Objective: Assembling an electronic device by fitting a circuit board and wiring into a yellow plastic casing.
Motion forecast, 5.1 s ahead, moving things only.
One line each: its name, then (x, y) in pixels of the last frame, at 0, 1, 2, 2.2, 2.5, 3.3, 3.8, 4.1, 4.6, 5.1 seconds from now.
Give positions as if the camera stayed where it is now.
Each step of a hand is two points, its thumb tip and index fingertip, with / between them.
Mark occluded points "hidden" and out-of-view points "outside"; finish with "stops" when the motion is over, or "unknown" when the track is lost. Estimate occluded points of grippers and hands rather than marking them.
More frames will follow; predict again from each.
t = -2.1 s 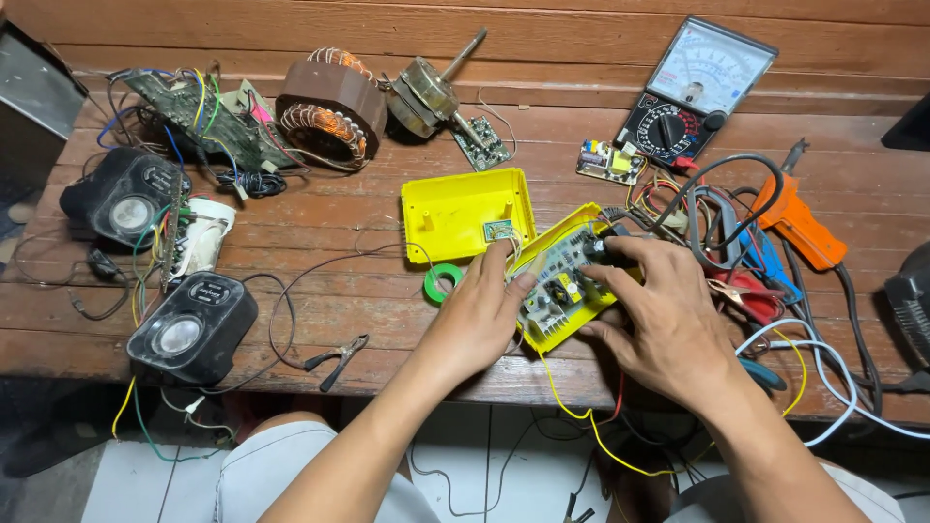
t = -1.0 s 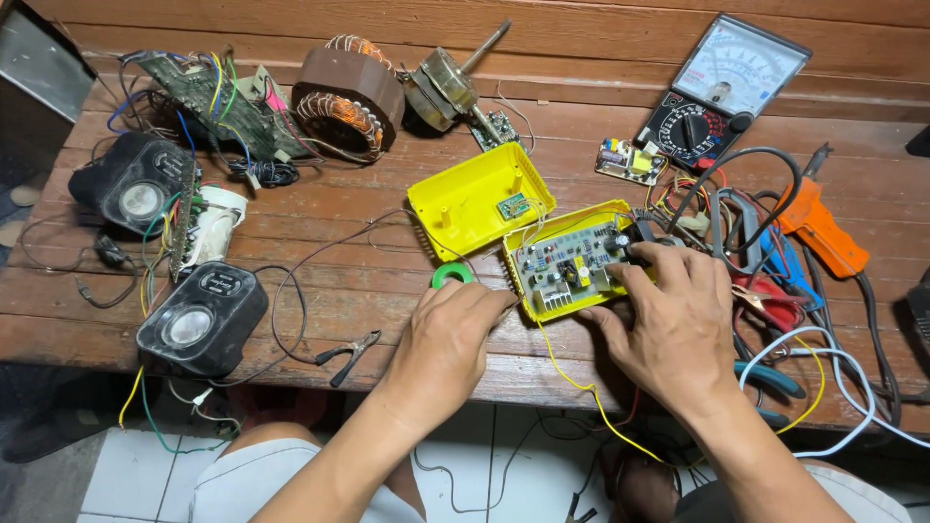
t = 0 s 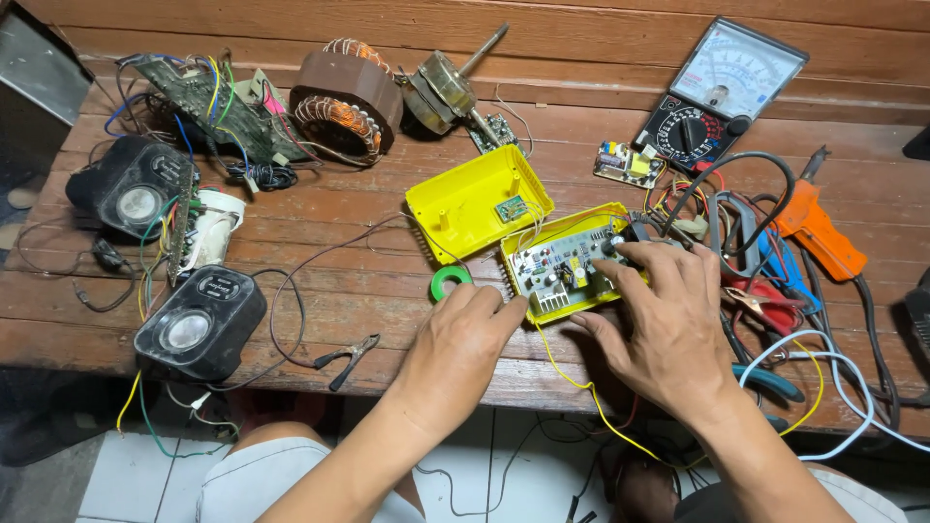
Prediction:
yellow wire: (591, 389) (591, 389) (591, 389) (591, 389) (591, 389) (591, 389) (591, 389) (600, 405) (510, 359) (492, 361)
left hand: (495, 315)/(520, 312) (478, 322)/(518, 307) (472, 315)/(514, 302) (477, 313)/(511, 304) (476, 312)/(509, 307) (470, 310)/(522, 285) (459, 317)/(502, 307) (482, 316)/(502, 314) (496, 323)/(504, 314) (484, 330)/(507, 306)
right hand: (581, 313)/(598, 263) (564, 309)/(565, 258) (565, 297)/(554, 259) (564, 298)/(551, 267) (561, 294)/(549, 263) (563, 302)/(549, 262) (580, 311)/(564, 269) (563, 368)/(593, 350) (522, 383)/(523, 377) (531, 387)/(492, 342)

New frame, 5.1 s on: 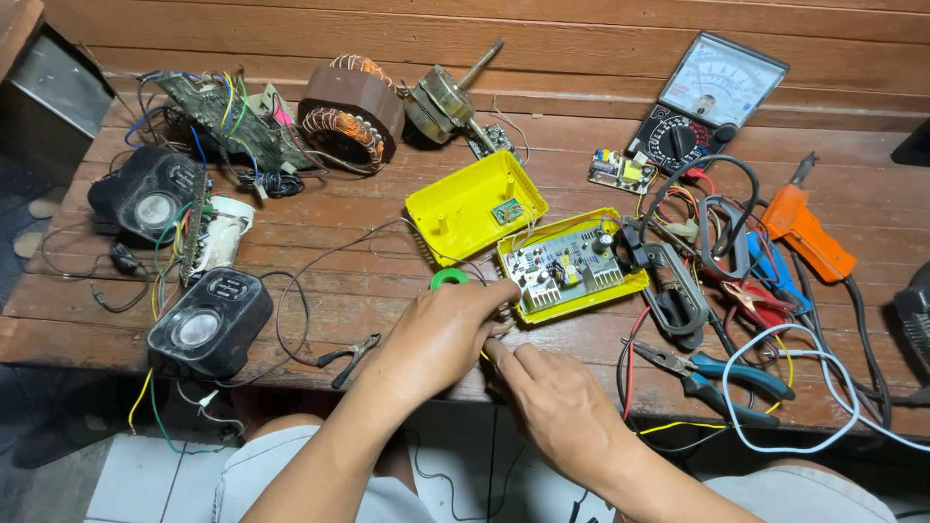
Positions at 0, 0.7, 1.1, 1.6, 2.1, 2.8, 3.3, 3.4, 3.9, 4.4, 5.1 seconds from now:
yellow wire: (487, 356) (487, 362) (540, 393) (549, 407) stops
left hand: (480, 329)/(503, 305) (476, 332)/(486, 335) (476, 325)/(484, 331) (482, 321)/(489, 326) (483, 317)/(498, 319) (489, 318)/(490, 311) (493, 315)/(493, 313) stops
right hand: (527, 385)/(489, 341) (529, 396)/(493, 370) (619, 379)/(601, 345) (694, 355)/(692, 341) (692, 302)/(695, 282) (699, 292)/(702, 276) (709, 291)/(713, 276) stops

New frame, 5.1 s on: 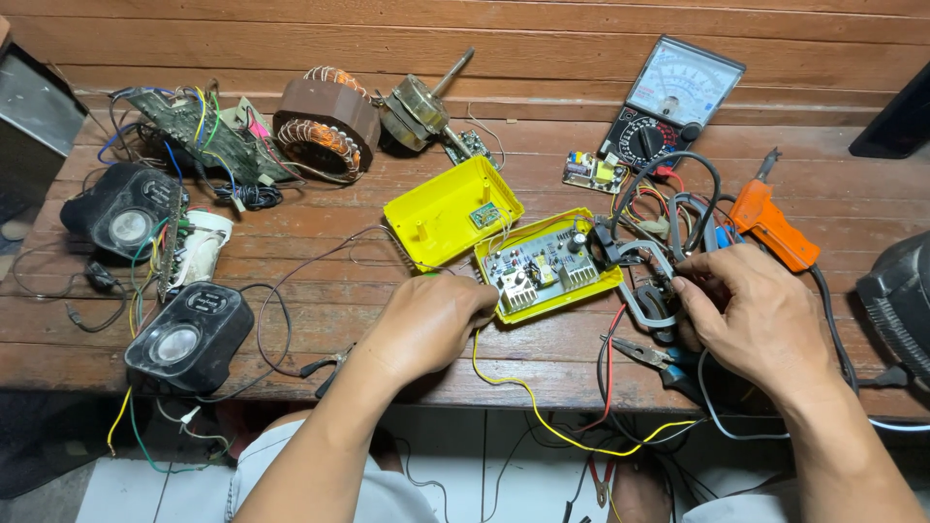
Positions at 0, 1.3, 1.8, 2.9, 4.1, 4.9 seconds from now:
yellow casing lid with battery indicator: (453, 214) (453, 214) (453, 214) (453, 212) (457, 194) (507, 182)
left hand: (473, 312)/(474, 314) (472, 315)/(469, 303) (486, 268)/(460, 271) (419, 211)/(380, 183) (445, 214)/(404, 180) (475, 229)/(436, 193)
right hand: (683, 284)/(686, 270) (686, 277)/(687, 266) (847, 216)/(853, 214) (757, 221)/(762, 218) (684, 241)/(688, 239) (655, 250)/(661, 244)

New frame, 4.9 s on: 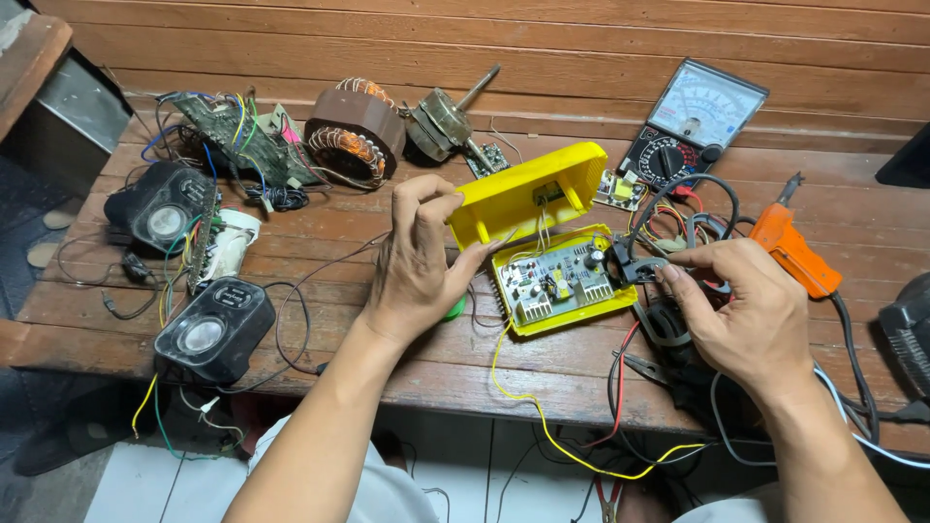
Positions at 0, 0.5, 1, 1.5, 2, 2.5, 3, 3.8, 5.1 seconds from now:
yellow casing lid with battery indicator: (526, 195) (550, 211) (564, 227) (571, 246) (562, 266) (571, 271) (573, 269) (575, 272) (567, 284)
dark gray power cord: (716, 177) (716, 177) (716, 177) (716, 177) (716, 177) (716, 177) (716, 177) (716, 177) (771, 172)
left hand: (492, 239)/(458, 202) (503, 255)/(476, 223) (500, 267)/(487, 241) (494, 265)/(518, 246) (487, 259)/(525, 279) (517, 349)/(510, 252) (587, 345)/(564, 219) (561, 337)/(561, 230) (533, 340)/(553, 243)
right hand: (670, 268)/(677, 262) (675, 264)/(679, 247) (644, 271)/(639, 255) (630, 278)/(648, 266) (612, 305)/(623, 245) (626, 305)/(637, 250) (623, 312)/(635, 258) (646, 263)/(639, 231) (637, 260)/(634, 244)

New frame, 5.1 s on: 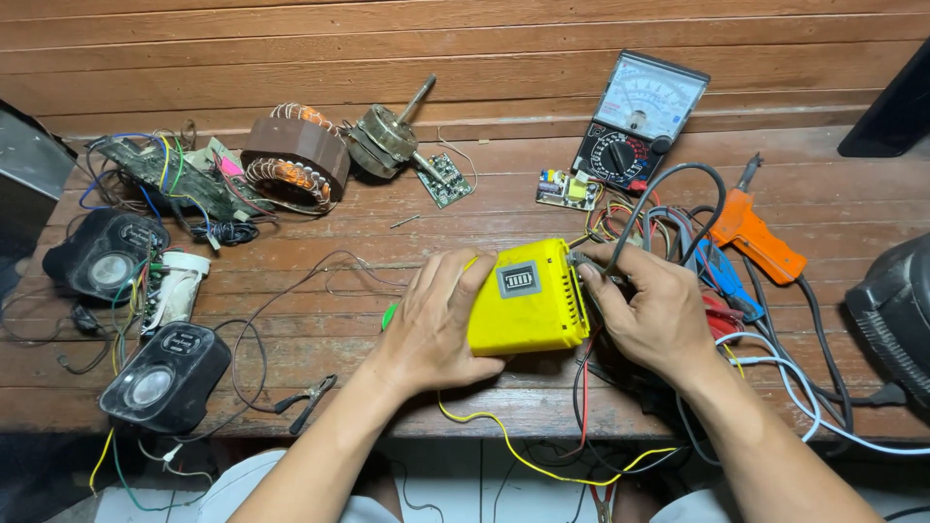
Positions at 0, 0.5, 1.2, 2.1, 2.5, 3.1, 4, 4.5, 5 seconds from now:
yellow casing lid with battery indicator: (520, 298) (521, 301) (528, 309) (529, 305) (517, 294) (490, 278) (509, 286) (514, 287) (515, 293)
yellow casing base: hidden hidden hidden hidden hidden (548, 307) (566, 295) hidden hidden
dark gray power cord: (706, 169) (732, 192) (722, 211) (750, 220) (730, 191) (647, 141) stops
left hand: (493, 357)/(497, 259) (494, 359)/(502, 262) (495, 359)/(511, 269) (505, 351)/(511, 267) (505, 355)/(494, 256) (493, 367)/(483, 247) (505, 360)/(493, 243) (513, 364)/(496, 248) (500, 366)/(491, 254)
right hand: (586, 268)/(582, 251) (589, 266)/(583, 252) (605, 288)/(604, 282) (588, 266)/(578, 241) (587, 278)/(580, 233) (599, 296)/(588, 243) (559, 337)/(558, 252) (559, 337)/(556, 251) (551, 347)/(546, 262)

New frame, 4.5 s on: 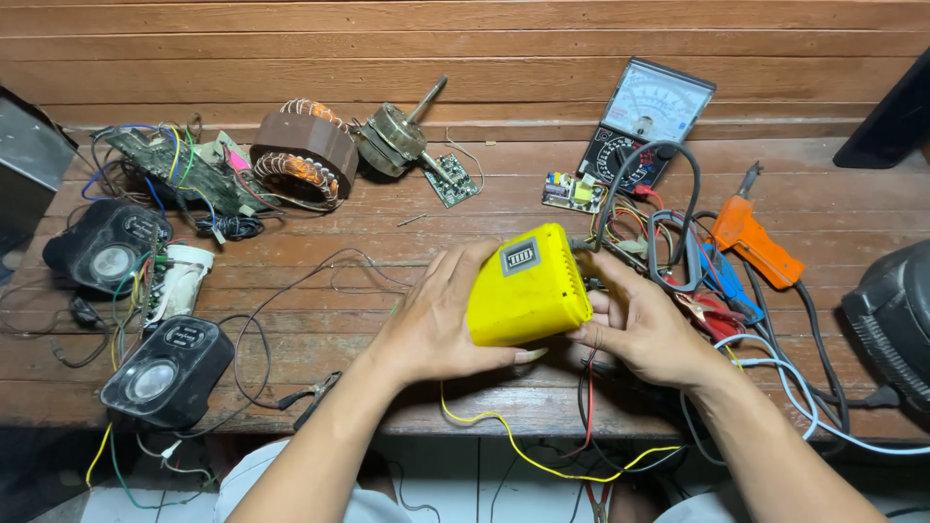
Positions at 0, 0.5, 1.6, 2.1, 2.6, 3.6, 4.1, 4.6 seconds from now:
yellow casing lid with battery indicator: (523, 285) (523, 290) (514, 299) (517, 299) (521, 299) (554, 266) (561, 261) (525, 265)
left hand: (522, 360)/(508, 245) (508, 363)/(501, 251) (510, 323)/(483, 259) (506, 349)/(484, 256) (514, 347)/(492, 256) (517, 259)/(502, 264) (478, 232)/(502, 257) (511, 249)/(470, 241)
right hand: (566, 335)/(564, 250) (559, 345)/(553, 261) (555, 320)/(574, 246) (564, 340)/(585, 248) (568, 337)/(583, 253) (639, 223)/(610, 222) (597, 234)/(597, 231) (553, 269)/(572, 251)

